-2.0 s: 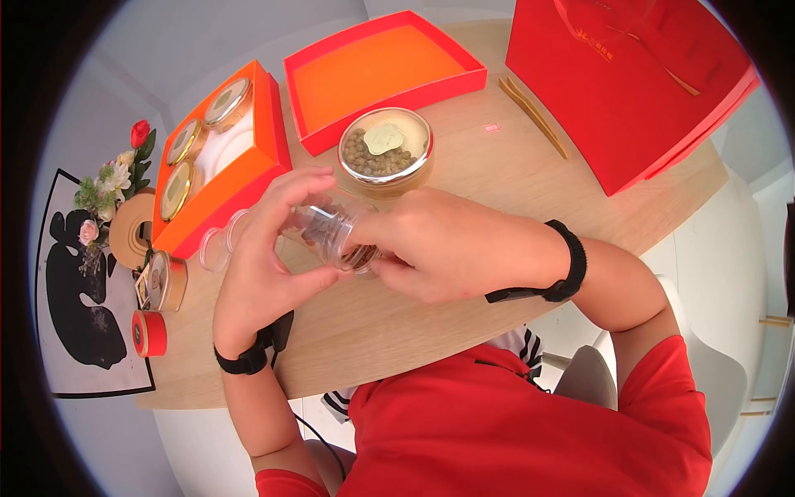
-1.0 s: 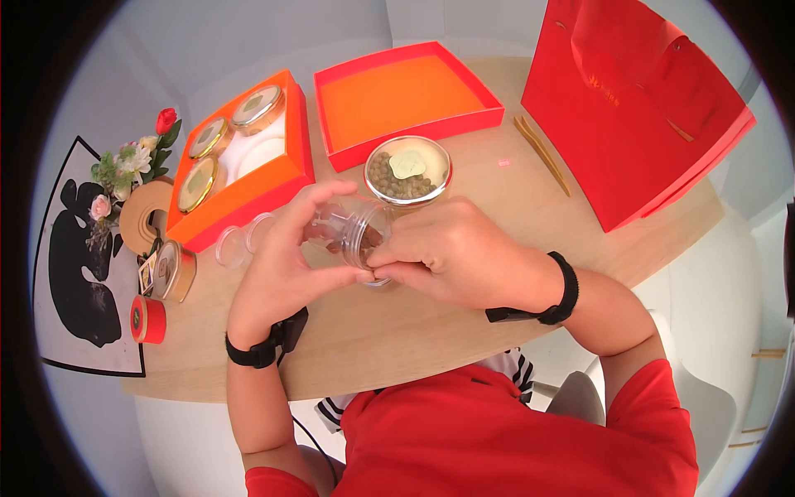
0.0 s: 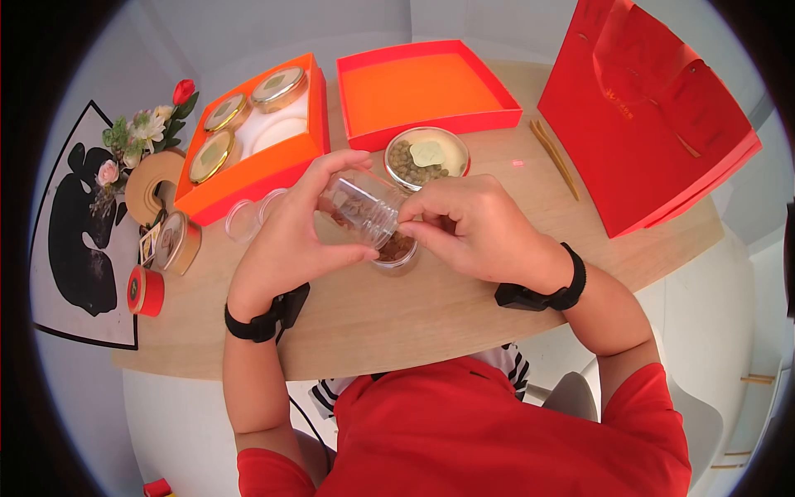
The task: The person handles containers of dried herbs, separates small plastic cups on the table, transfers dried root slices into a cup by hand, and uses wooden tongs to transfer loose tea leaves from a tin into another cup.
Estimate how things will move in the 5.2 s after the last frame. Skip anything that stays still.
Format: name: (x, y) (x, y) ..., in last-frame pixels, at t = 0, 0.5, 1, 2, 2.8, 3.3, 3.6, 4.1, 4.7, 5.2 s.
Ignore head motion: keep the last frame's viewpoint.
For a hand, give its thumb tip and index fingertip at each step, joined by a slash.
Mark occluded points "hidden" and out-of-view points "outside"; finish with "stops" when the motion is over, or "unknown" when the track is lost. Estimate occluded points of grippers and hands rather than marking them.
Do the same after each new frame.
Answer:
left hand: (369, 253)/(366, 155) (369, 255)/(368, 163) (371, 261)/(379, 169) (368, 255)/(359, 163) (360, 252)/(353, 162) (363, 254)/(356, 164) (359, 253)/(352, 159) (373, 261)/(365, 164) (367, 254)/(357, 159) (372, 257)/(366, 162)
right hand: (409, 228)/(410, 220) (411, 236)/(410, 228) (428, 229)/(430, 226) (427, 190)/(426, 186) (441, 160)/(440, 158) (446, 169)/(438, 162) (433, 205)/(419, 199) (425, 240)/(387, 215) (428, 234)/(390, 226) (429, 238)/(389, 230)

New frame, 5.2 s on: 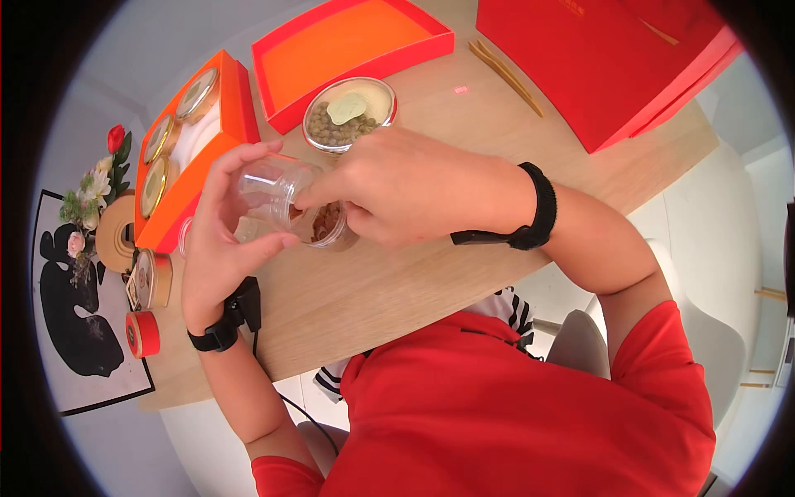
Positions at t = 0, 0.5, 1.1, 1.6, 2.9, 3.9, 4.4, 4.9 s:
right hand: (358, 202)/(313, 206) (358, 220)/(311, 207) (357, 214)/(313, 208) (357, 225)/(312, 218) (354, 224)/(307, 222) (356, 207)/(329, 208) (416, 289)/(396, 273) (428, 306)/(396, 277)

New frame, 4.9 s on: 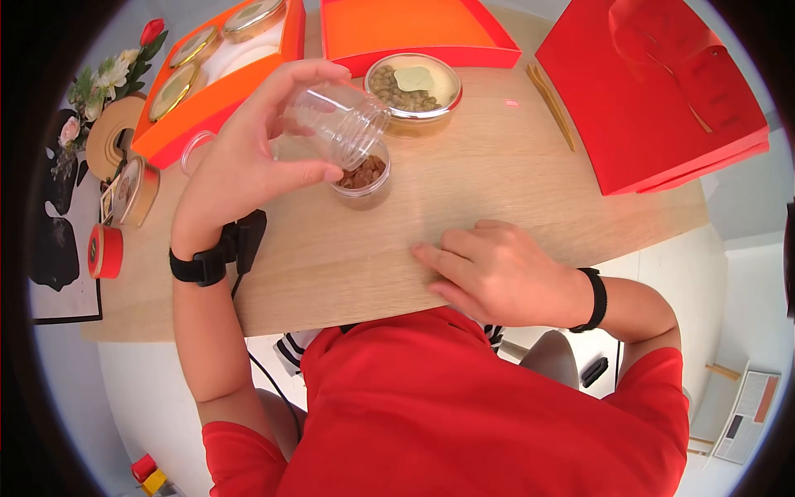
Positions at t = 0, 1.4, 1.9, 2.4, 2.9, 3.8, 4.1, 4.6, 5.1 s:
clear plastic jar: (338, 122) (313, 103) (317, 108) (315, 116) (301, 106) (284, 172) (271, 191) (273, 201) (275, 202)
left hand: (336, 171)/(343, 76) (313, 160)/(321, 57) (325, 167)/(327, 63) (328, 168)/(331, 69) (320, 160)/(322, 62) (297, 222)/(276, 138) (288, 234)/(267, 161) (280, 245)/(267, 175) (231, 257)/(220, 191)
right hand: (442, 289)/(422, 252) (380, 139)/(353, 115) (382, 160)/(345, 136) (372, 166)/(353, 149) (364, 146)/(349, 130) (444, 91)/(439, 84) (431, 99)/(428, 94) (435, 94)/(434, 94) (442, 103)/(430, 90)

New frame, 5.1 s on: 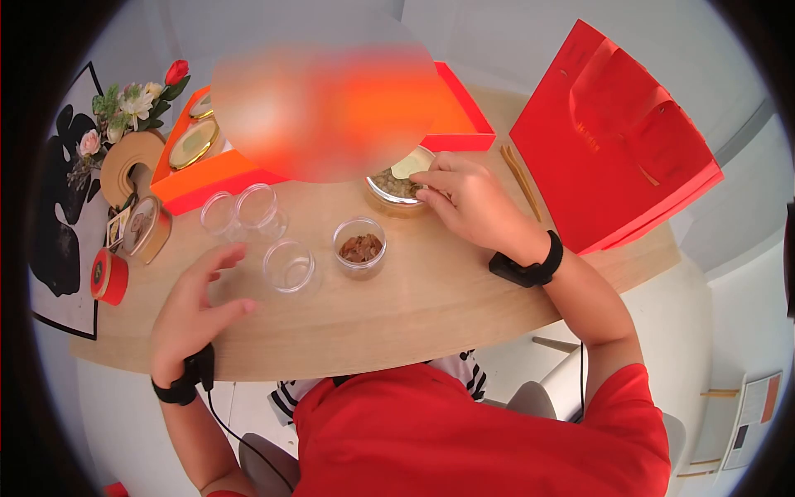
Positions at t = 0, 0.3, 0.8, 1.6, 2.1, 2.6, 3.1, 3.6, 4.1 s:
red round tea tin: (113, 278) (113, 278) (113, 278) (120, 297) (213, 301) (249, 296) (250, 302) (250, 300) (257, 299)
red tin lid with gold inside: (101, 273) (101, 273) (101, 273) (104, 287) (191, 294) (230, 289) (234, 297) (233, 295) (241, 293)
left hand: (247, 308)/(239, 249) (178, 297)/(173, 264) (106, 284)/(103, 282) (120, 291)/(96, 269) (211, 333)/(186, 256) (229, 327)/(227, 242) (232, 333)/(228, 255) (236, 334)/(231, 252) (239, 332)/(235, 252)
right hand: (427, 190)/(418, 179) (426, 203)/(420, 187) (430, 198)/(428, 188) (429, 191)/(426, 185) (398, 185)/(394, 195) (235, 267)/(235, 283) (254, 311)/(248, 320) (249, 312)/(242, 321) (249, 314)/(241, 323)

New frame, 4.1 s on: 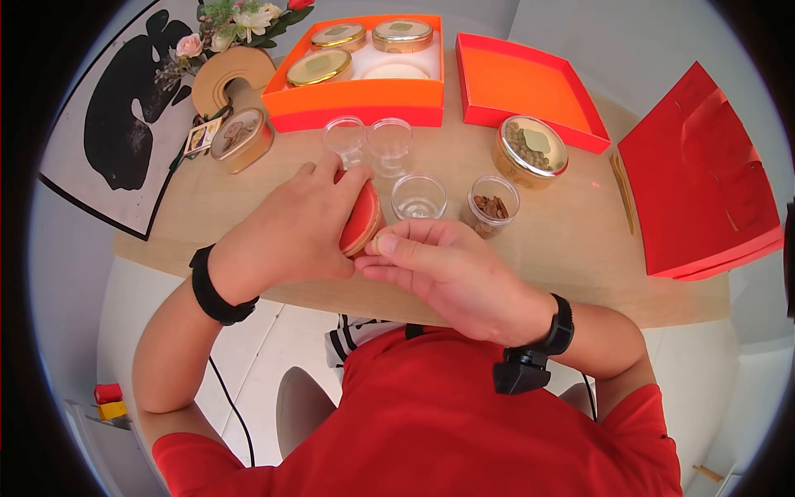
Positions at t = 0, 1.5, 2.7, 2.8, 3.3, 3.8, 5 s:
clear plastic jar with dried root slices: (491, 207) (491, 207) (491, 207) (491, 207) (491, 207) (500, 216) (576, 224)
red round tea tin: (369, 229) (340, 224) (352, 215) stops
red tin lid with gold inside: (355, 217) (246, 188) (261, 214) (261, 213) (268, 209) stops
left hand: (340, 257)/(361, 175) (245, 177)/(266, 161) (246, 193)/(250, 177) (251, 192)/(253, 176) (269, 195)/(254, 169) (344, 274)/(334, 172) (586, 266)/(571, 175)
right hand: (382, 235)/(361, 245) (366, 177)/(365, 177) (561, 170)/(567, 160) (551, 178)/(556, 163) (510, 235)/(514, 174) (512, 244)/(506, 183) (584, 258)/(611, 193)

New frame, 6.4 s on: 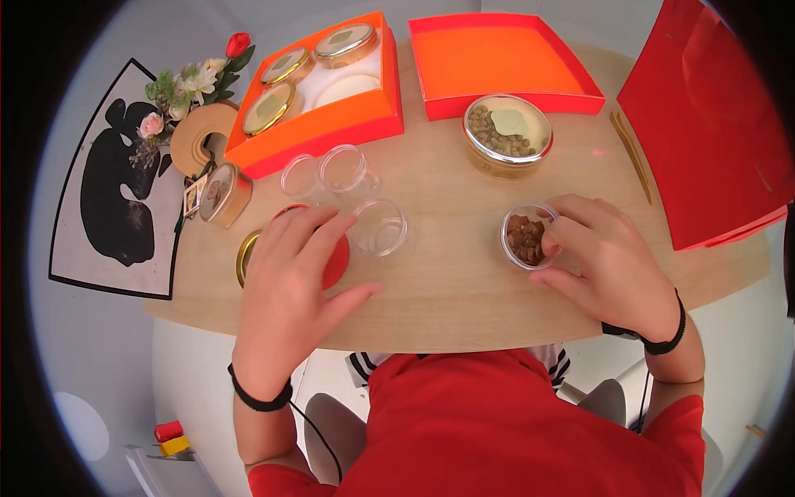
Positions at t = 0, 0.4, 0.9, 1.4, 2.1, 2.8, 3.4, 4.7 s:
clear plastic jar: (379, 229) (379, 229) (411, 232) (434, 223) (691, 343) (689, 330) (688, 323) (450, 200)
left hand: (356, 287)/(346, 216) (383, 255)/(367, 199) (402, 258)/(406, 193) (425, 254)/(430, 180) (669, 352)/(719, 299) (585, 267)/(602, 218) (554, 244)/(559, 199) (467, 239)/(449, 151)
right hand: (546, 277)/(565, 253) (550, 270)/(568, 253) (547, 269)/(566, 250) (546, 266)/(557, 239) (724, 337)/(710, 291) (675, 335)/(702, 315) (675, 334)/(699, 299) (509, 163)/(506, 85)

